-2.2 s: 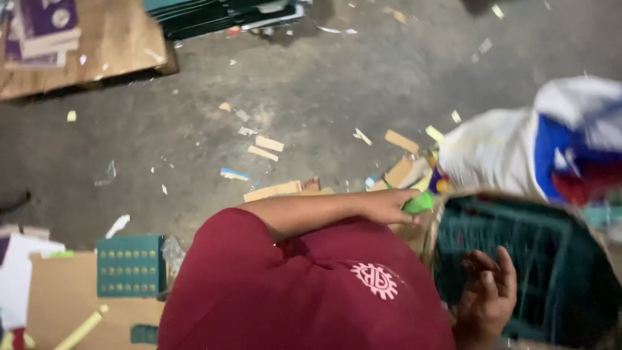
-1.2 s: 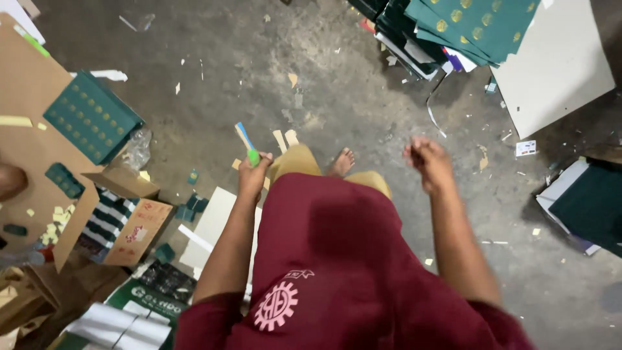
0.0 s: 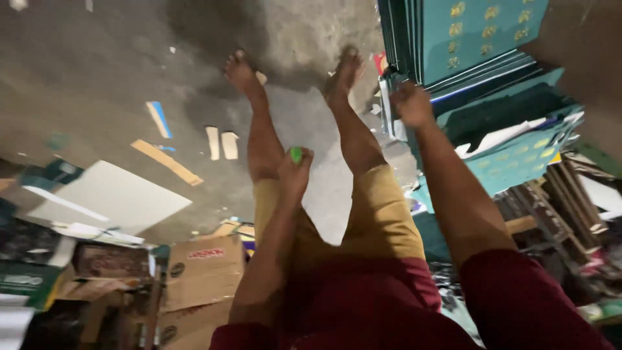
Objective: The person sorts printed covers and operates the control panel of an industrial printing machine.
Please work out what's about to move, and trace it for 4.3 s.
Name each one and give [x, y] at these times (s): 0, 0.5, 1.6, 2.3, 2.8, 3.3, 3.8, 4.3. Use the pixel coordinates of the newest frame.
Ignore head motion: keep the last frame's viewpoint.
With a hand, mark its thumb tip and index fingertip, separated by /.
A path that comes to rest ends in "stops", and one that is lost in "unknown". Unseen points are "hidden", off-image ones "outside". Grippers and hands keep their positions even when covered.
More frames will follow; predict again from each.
bright green utility knife: [295, 156] [333, 109] [335, 108] [333, 109] [334, 108] [334, 107] [334, 113] [324, 98]
stack of teal sheets with gold emblems: [476, 34] [479, 17] outside outside outside outside outside outside
left hand: [310, 155]/[306, 155] [343, 108]/[342, 106] [346, 103]/[342, 107] [343, 104]/[340, 107] [345, 103]/[340, 105] [344, 105]/[341, 107] [346, 110]/[341, 117] [342, 95]/[342, 91]
right hand: [393, 95]/[399, 94] outside [479, 3]/outside [479, 11]/outside [471, 6]/outside outside [350, 27]/[349, 25] [353, 24]/[333, 8]

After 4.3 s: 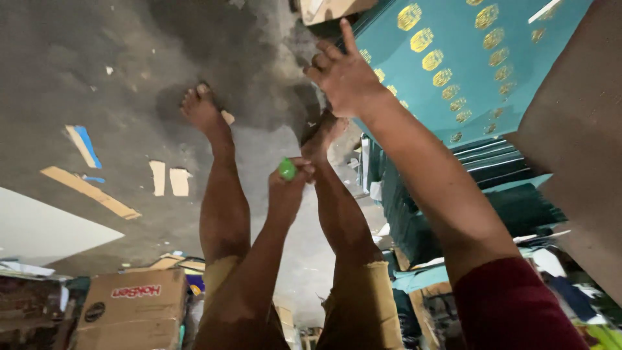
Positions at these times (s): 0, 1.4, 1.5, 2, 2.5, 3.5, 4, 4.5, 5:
bright green utility knife: [288, 170] [340, 29] [319, 51] outside outside outside outside outside outside
stack of teal sheets with gold emblems: [452, 68] [427, 76] [421, 88] outside outside outside outside outside outside
left hand: [310, 170]/[311, 164] [372, 43]/[350, 27] [350, 66]/[322, 73] outside outside outside outside outside outside
right hand: [334, 91]/[313, 67] [490, 124]/[470, 104] [496, 133]/[477, 116] [555, 324]/[505, 265] outside outside outside outside outside

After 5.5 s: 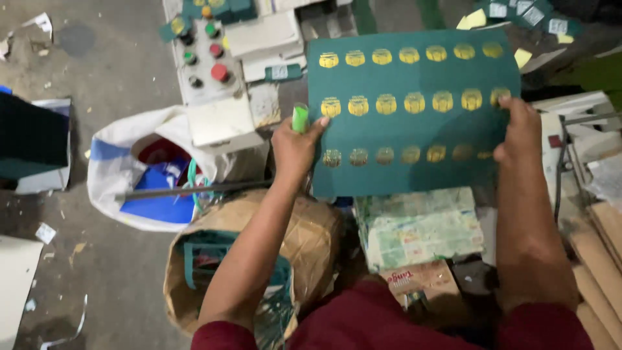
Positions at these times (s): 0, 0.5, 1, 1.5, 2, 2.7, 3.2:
bright green utility knife: [300, 119] [345, 49] [367, 51] [358, 37] [306, 103] [262, 288] [235, 332]
stack of teal sheets with gold emblems: [413, 109] [432, 54] [446, 50] [439, 46] [432, 27] stops
square stool with green and white patterned top: [420, 226] [420, 226] [420, 226] [420, 226] [420, 226] [415, 188] [437, 189]
left hand: [327, 121]/[312, 129] [366, 52]/[350, 64] [382, 54]/[364, 63] [378, 42]/[358, 56] [318, 98]/[303, 102] [272, 282]/[266, 294] [248, 318]/[245, 323]
right hand: [506, 99]/[498, 98] [507, 19]/[509, 31] [511, 24]/[513, 35] [507, 24]/[518, 40] outside [387, 123]/[382, 126] [447, 228]/[434, 230]

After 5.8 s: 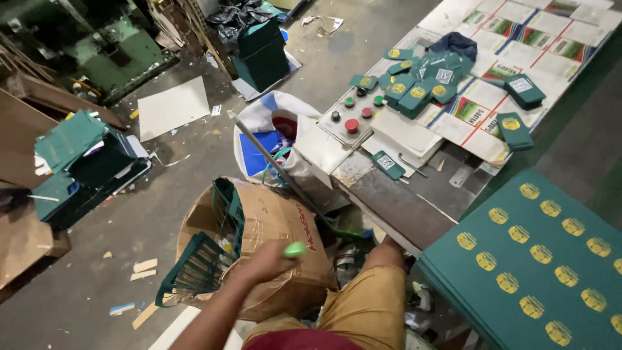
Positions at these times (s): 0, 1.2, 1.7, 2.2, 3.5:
bright green utility knife: [294, 251] [318, 266] [323, 243] [273, 278] [326, 160]
left hand: [298, 263]/[295, 255] [330, 276]/[328, 272] [334, 250]/[329, 247] [286, 284]/[276, 277] [340, 161]/[335, 168]

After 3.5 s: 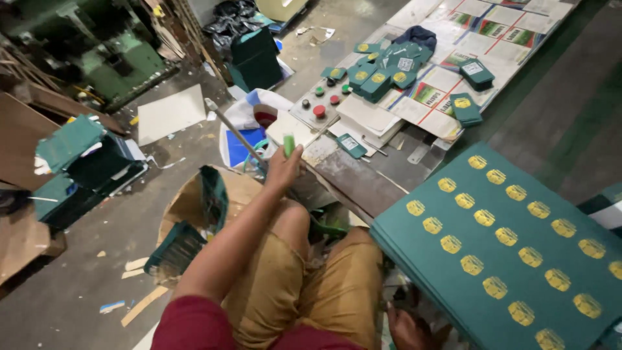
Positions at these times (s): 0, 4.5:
bright green utility knife: [289, 146] [318, 234]
left hand: [300, 147]/[298, 155] [324, 237]/[322, 240]
right hand: [391, 321]/[394, 322] [427, 329]/[431, 316]

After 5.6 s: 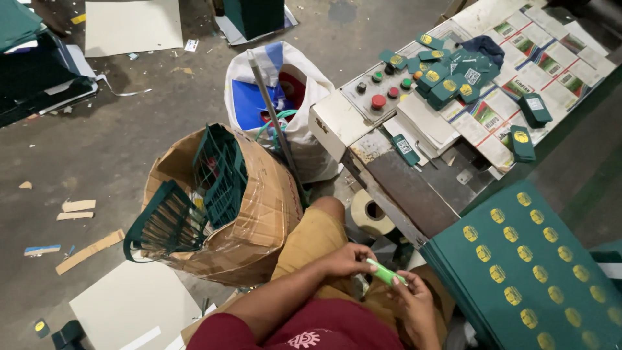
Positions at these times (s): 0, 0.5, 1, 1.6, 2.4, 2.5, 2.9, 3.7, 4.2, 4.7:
bright green utility knife: [385, 273] [365, 252] [367, 248] [370, 250] [369, 248] [368, 246] [368, 248] [370, 246] [369, 243] [370, 241]
left hand: [374, 269]/[376, 266] [365, 242]/[370, 239] [370, 246]/[374, 244] [370, 249]/[374, 243] [371, 249]/[374, 241] [370, 247]/[374, 241] [370, 249]/[374, 244] [372, 252]/[376, 244] [371, 252]/[374, 246] [370, 246]/[376, 242]
right hand: [396, 278]/[397, 271] [368, 263]/[362, 255] [362, 262]/[357, 257] [363, 263]/[361, 256] [365, 263]/[361, 262] [366, 261]/[359, 261] [365, 263]/[357, 268] [366, 262]/[362, 265] [365, 262]/[360, 264] [372, 256]/[364, 260]

